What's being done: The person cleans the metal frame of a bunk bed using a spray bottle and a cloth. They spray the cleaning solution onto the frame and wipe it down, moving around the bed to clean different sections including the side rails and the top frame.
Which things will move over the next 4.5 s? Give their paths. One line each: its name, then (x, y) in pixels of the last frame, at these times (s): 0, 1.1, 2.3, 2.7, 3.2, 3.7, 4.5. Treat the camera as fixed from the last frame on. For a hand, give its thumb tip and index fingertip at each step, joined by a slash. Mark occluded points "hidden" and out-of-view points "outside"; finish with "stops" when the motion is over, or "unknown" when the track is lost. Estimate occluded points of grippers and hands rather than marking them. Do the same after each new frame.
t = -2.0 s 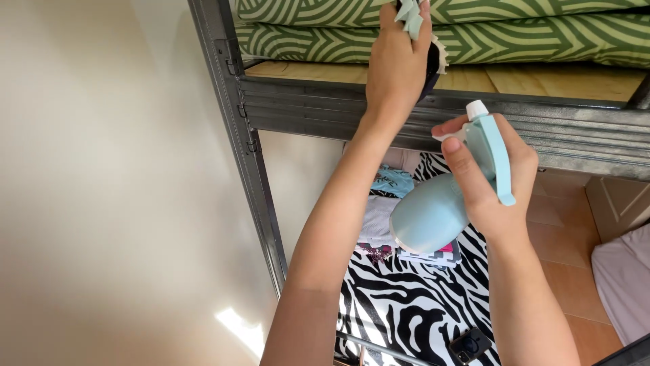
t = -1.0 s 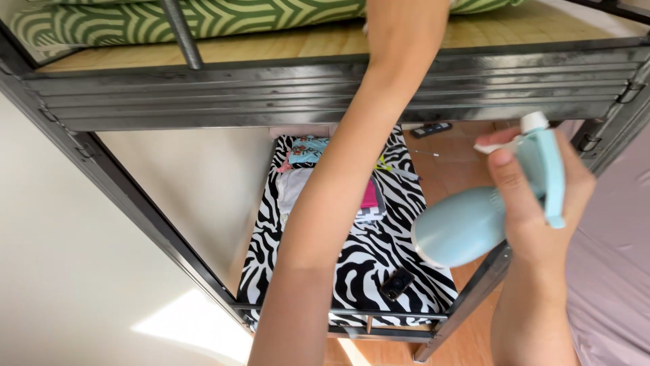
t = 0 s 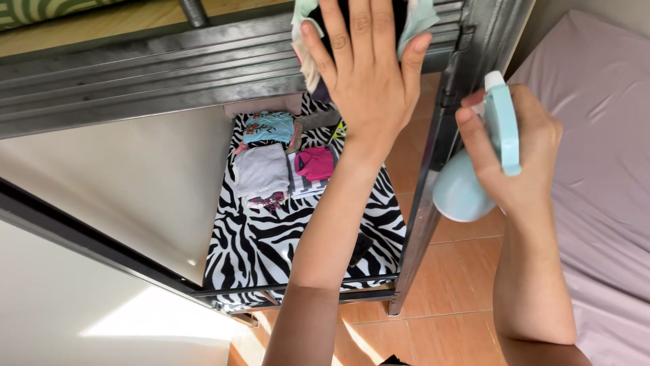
light blue spray bottle: (477, 163) (523, 238) (490, 312) (472, 332) (461, 328) (465, 331) (476, 351)
multicolored cleaning cloth: (361, 30) (431, 181) (430, 191) (423, 250) (389, 245) (438, 224) (398, 322)
left hand: (422, 31)/outside (444, 191)/(467, 160) (458, 209)/(420, 174) (445, 253)/(416, 230) (380, 247)/(388, 227) (461, 232)/(451, 205) (402, 323)/(398, 301)
right hand: (466, 107)/(479, 116) (522, 189)/(526, 187) (487, 266)/(493, 257) (460, 287)/(464, 278) (454, 283)/(458, 287) (451, 288)/(464, 287) (459, 311)/(463, 304)

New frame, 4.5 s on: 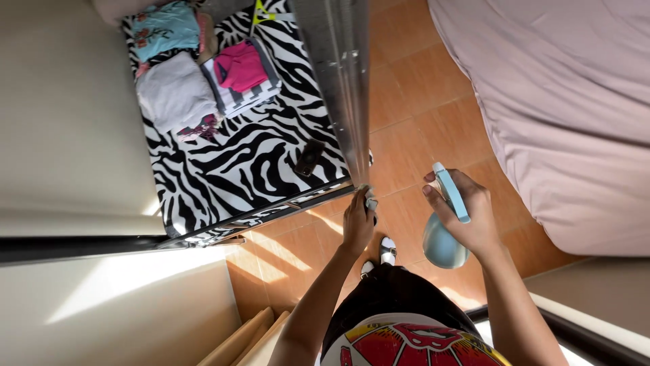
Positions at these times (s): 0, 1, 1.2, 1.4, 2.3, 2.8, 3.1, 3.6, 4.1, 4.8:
light blue spray bottle: (446, 224) (625, 16) outside outside outside outside outside hidden hidden hidden
multicolored cleaning cloth: (370, 203) outside outside outside outside outside outside outside outside outside
left hand: (374, 203)/(367, 183) outside outside outside outside outside outside outside outside outside
right hand: (429, 189)/(432, 180) outside outside outside outside unknown

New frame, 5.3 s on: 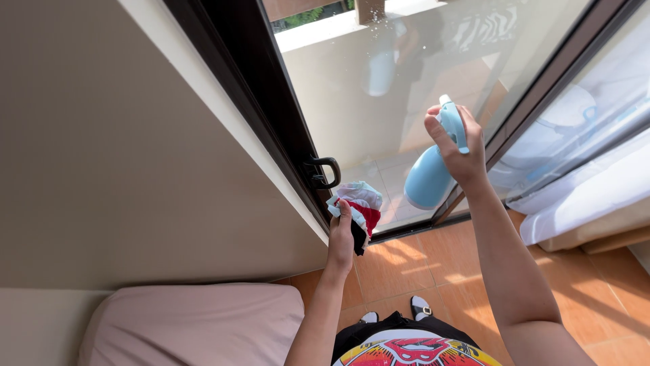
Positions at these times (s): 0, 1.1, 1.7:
light blue spray bottle: (434, 163) outside outside
multicolored cleaning cloth: (356, 213) outside outside
left hand: (341, 201)/(359, 208) outside outside
right hand: (428, 119)/(432, 117) outside outside

